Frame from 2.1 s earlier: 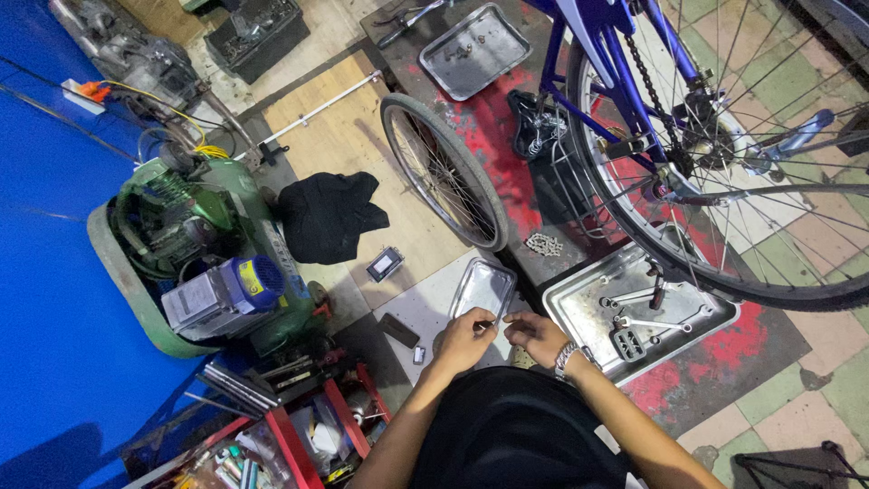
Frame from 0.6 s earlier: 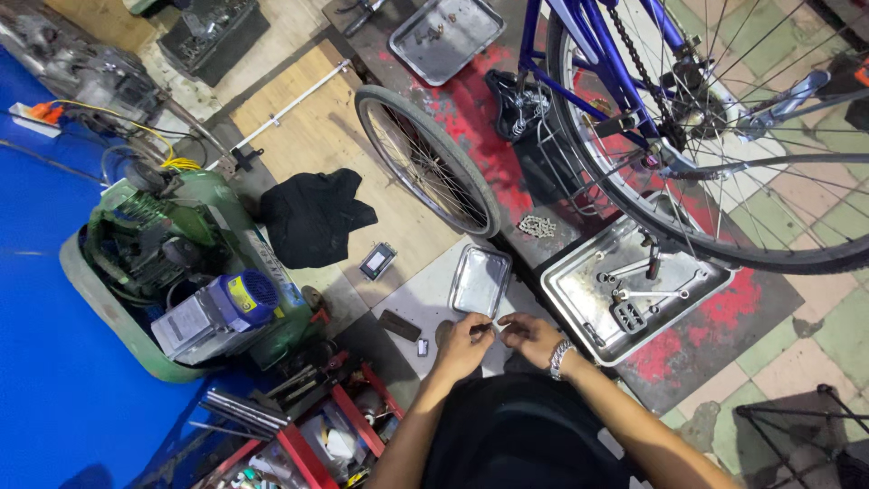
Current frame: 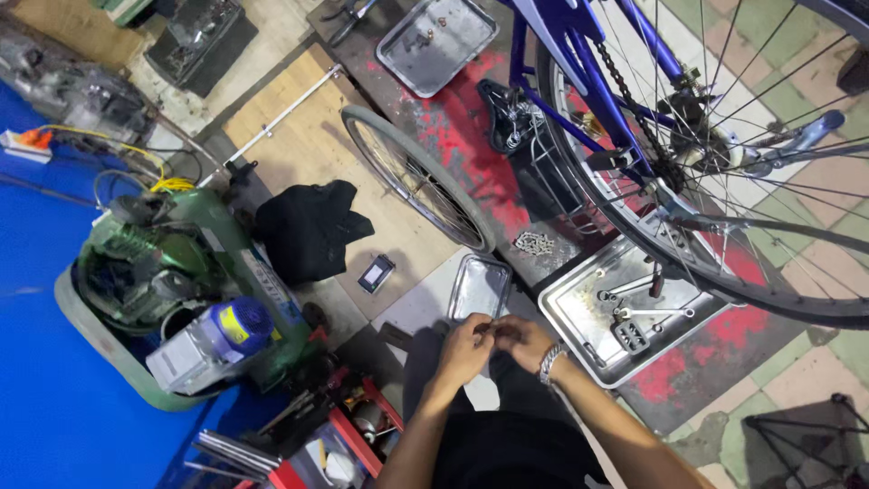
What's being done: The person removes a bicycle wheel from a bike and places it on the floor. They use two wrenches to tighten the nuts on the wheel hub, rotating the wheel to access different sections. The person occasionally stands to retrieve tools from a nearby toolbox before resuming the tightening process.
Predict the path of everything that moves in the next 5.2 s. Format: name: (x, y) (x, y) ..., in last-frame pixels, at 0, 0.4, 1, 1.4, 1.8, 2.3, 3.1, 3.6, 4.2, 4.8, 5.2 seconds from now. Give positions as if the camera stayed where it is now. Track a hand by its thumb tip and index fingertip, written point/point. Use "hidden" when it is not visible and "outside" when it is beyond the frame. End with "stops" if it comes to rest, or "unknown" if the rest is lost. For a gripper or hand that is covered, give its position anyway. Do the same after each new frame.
detached bicycle wheel with grey tire: (415, 178) (465, 193) (461, 179) (481, 168) (556, 216) outside (800, 188) (757, 212) (820, 201) (793, 224) (705, 186)
black folding chair: (808, 446) (808, 446) (808, 446) (808, 446) (808, 446) (808, 446) (808, 446) outside outside outside hidden
left hand: (492, 333)/(489, 319) (492, 275)/(490, 275) (444, 185)/(440, 203) (458, 185)/(453, 194) (497, 211)/(496, 225) (706, 245)/(711, 261) (735, 207)/(737, 211) (726, 226)/(722, 228) (762, 228)/(754, 229) (747, 261)/(745, 263) (647, 292)/(640, 276)
right hand: (497, 340)/(491, 325) (495, 252)/(497, 238) (478, 232)/(482, 219) (495, 229)/(500, 213) (545, 262)/(557, 248) (787, 318)/(827, 305) outside/(854, 296) (821, 272)/(810, 269) (821, 380)/(808, 386) (848, 220)/(812, 236) (752, 184)/(756, 195)

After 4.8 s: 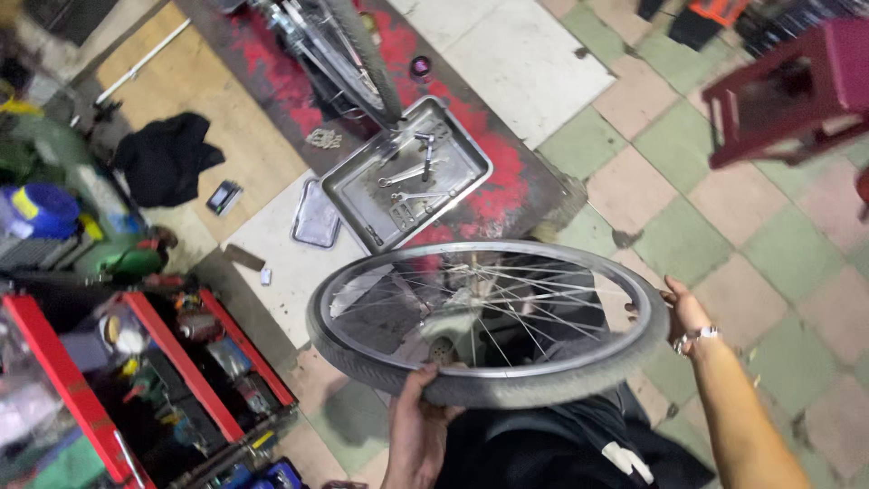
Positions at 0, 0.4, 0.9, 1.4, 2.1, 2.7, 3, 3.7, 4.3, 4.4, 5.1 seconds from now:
detached bicycle wheel with grey tire: (486, 321) (471, 273) (494, 239) (497, 263) (534, 286) (487, 253) (482, 253) (507, 265) (504, 279) (490, 271) (521, 317)
left hand: (428, 367)/(445, 364) (416, 372)/(420, 349) (413, 311)/(413, 318) (425, 362)/(406, 357) (459, 370)/(449, 377) (436, 346)/(435, 352) (426, 338)/(429, 345) (447, 350)/(443, 344) (459, 364)/(457, 354) (453, 364)/(447, 361) (482, 354)/(453, 349)
right hand: (667, 279)/(640, 293) (589, 230)/(604, 239) (604, 213)/(626, 214) (601, 238)/(628, 230) (651, 245)/(680, 221) (588, 265)/(608, 247) (580, 263)/(589, 267) (599, 399)/(598, 383) (596, 347)/(599, 321) (610, 328)/(617, 301) (540, 286)/(543, 254)

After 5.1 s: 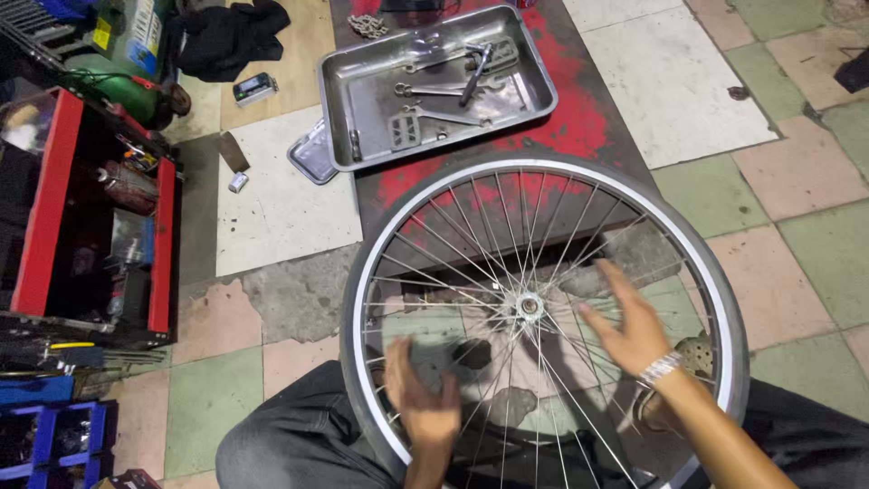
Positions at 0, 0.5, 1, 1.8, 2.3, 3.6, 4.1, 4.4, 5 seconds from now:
slim silver wrench: (437, 94) (437, 94) (437, 94) (423, 160) (420, 171) (418, 269) (451, 306) stops
flat silver open-end wrench: (445, 117) (445, 117) (445, 117) (439, 186) (513, 235) (488, 199) (428, 194) (410, 179) (410, 179)
large silver combination wrench: (468, 133) (468, 133) (468, 133) (468, 133) (468, 133) (468, 133) (468, 133) (437, 192) (485, 150)
left hand: (445, 373)/(404, 334) (462, 300)/(451, 280) (460, 312)/(440, 284) (391, 160)/(394, 155) (390, 176)/(388, 167) (431, 302)/(427, 325) (441, 301)/(441, 317) unknown
right hand: (580, 308)/(603, 258) (514, 325)/(511, 296) (491, 319)/(481, 288) (465, 197)/(466, 183) (555, 261)/(552, 265) (496, 205)/(501, 201) (463, 182)/(460, 177) (452, 188)/(448, 182) (495, 169)/(489, 162)

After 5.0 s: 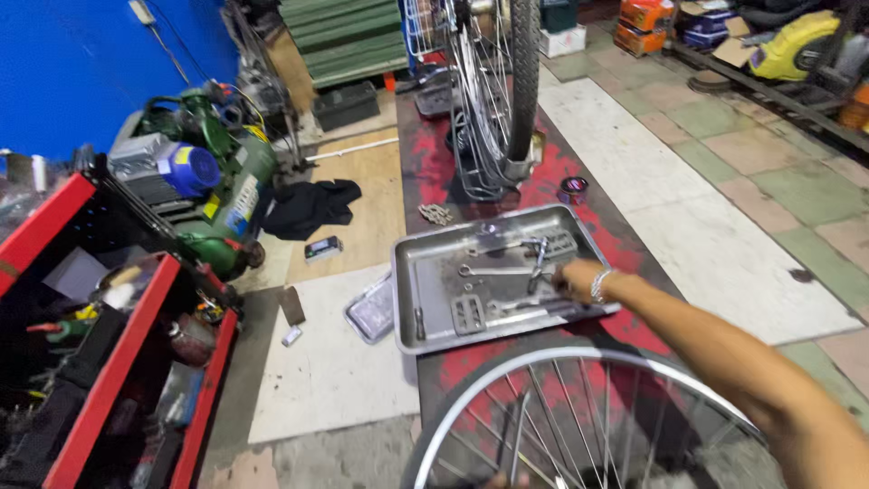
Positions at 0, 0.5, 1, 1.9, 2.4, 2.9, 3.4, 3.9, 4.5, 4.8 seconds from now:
detached bicycle wheel with grey tire: (584, 435) (584, 435) (584, 435) (584, 435) (584, 435) (584, 435) (584, 435) (595, 449) (619, 451) (634, 450)
slim silver wrench: (517, 437) (556, 387) (551, 408) (580, 443) (574, 451) (538, 448) (524, 443) (546, 417) (553, 405) (556, 402)
large silver combination wrench: (559, 281) outside (728, 456) (691, 477) outside (682, 487) outside (706, 461) (708, 453) (714, 463)
left hand: (509, 436)/(510, 449) (543, 415)/(528, 442) (536, 427)/(529, 444) (567, 472)/outside (567, 470)/outside (529, 471)/outside (517, 471)/outside (531, 433)/(539, 462) (534, 411)/(515, 449) (537, 397)/(517, 418)
right hand: (564, 295)/(557, 289) outside outside outside outside outside outside outside outside outside

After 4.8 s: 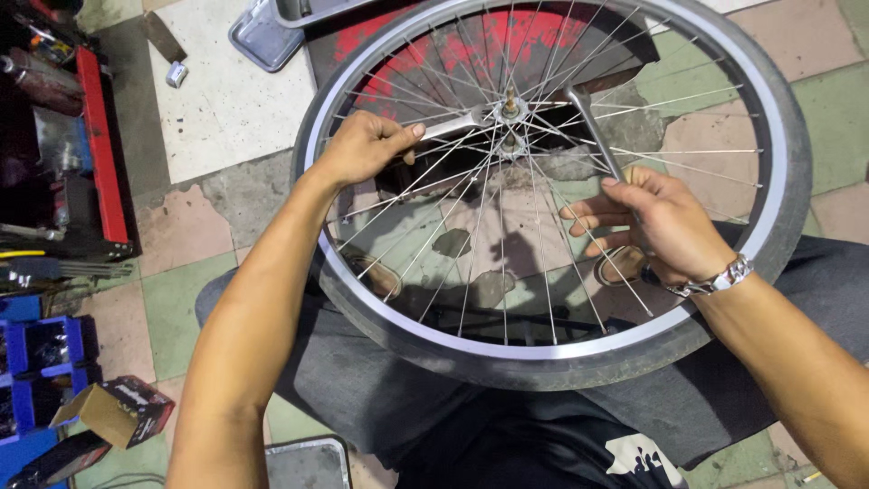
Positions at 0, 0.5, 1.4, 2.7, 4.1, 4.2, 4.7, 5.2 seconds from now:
detached bicycle wheel with grey tire: (540, 156) (546, 178) (536, 180) (524, 167) (549, 60) (545, 69) (551, 119) (492, 159)
slim silver wrench: (441, 129) (449, 132) (457, 135) (214, 212) (335, 21) (318, 20) (390, 66) (401, 86)
large silver combination wrench: (599, 143) (595, 163) (593, 166) (595, 163) (617, 170) (611, 162) (598, 198) (720, 239)
left hand: (420, 130)/(405, 159) (428, 131)/(415, 147) (435, 137)/(421, 152) (245, 213)/(261, 229) (384, 70)/(412, 85) (385, 75)/(413, 93) (428, 94)/(443, 116) (426, 114)/(432, 139)
right hand: (607, 181)/(607, 196) (608, 202)/(609, 217) (604, 203)/(604, 220) (607, 203)/(607, 219) (613, 174)/(554, 188) (607, 182)/(556, 191) (590, 208)/(564, 207) (694, 235)/(677, 230)

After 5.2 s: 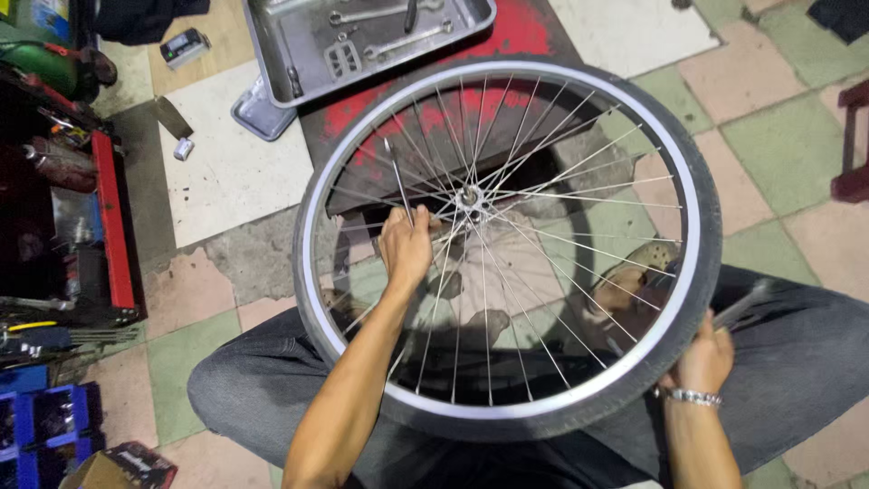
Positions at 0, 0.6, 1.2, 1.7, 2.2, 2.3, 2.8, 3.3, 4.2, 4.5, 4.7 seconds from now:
detached bicycle wheel with grey tire: (496, 234) (475, 225) stops
slim silver wrench: (399, 183) (401, 198) (435, 262) (464, 253) (453, 247) (449, 246) (471, 249) (453, 280) (4, 271) outside outside
large silver combination wrench: (733, 312) (697, 225) (554, 259) (566, 257) (563, 261) (561, 262) (557, 251) (541, 252) (81, 226) outside outside
left hand: (424, 206)/(431, 226) (404, 222)/(400, 221) (432, 291)/(427, 293) (473, 281)/(464, 260) (451, 269)/(450, 245) (442, 271)/(444, 251) (480, 257)/(487, 255) (459, 289)/(465, 290) outside/(15, 332) outside outside
right hand: (704, 309)/(688, 302) (657, 258)/(649, 264) (547, 290)/(544, 306) (558, 289)/(553, 307) (556, 293)/(551, 307) (555, 293)/(549, 307) (552, 281)/(546, 296) (534, 285)/(530, 300) (64, 292)/(73, 308) outside outside

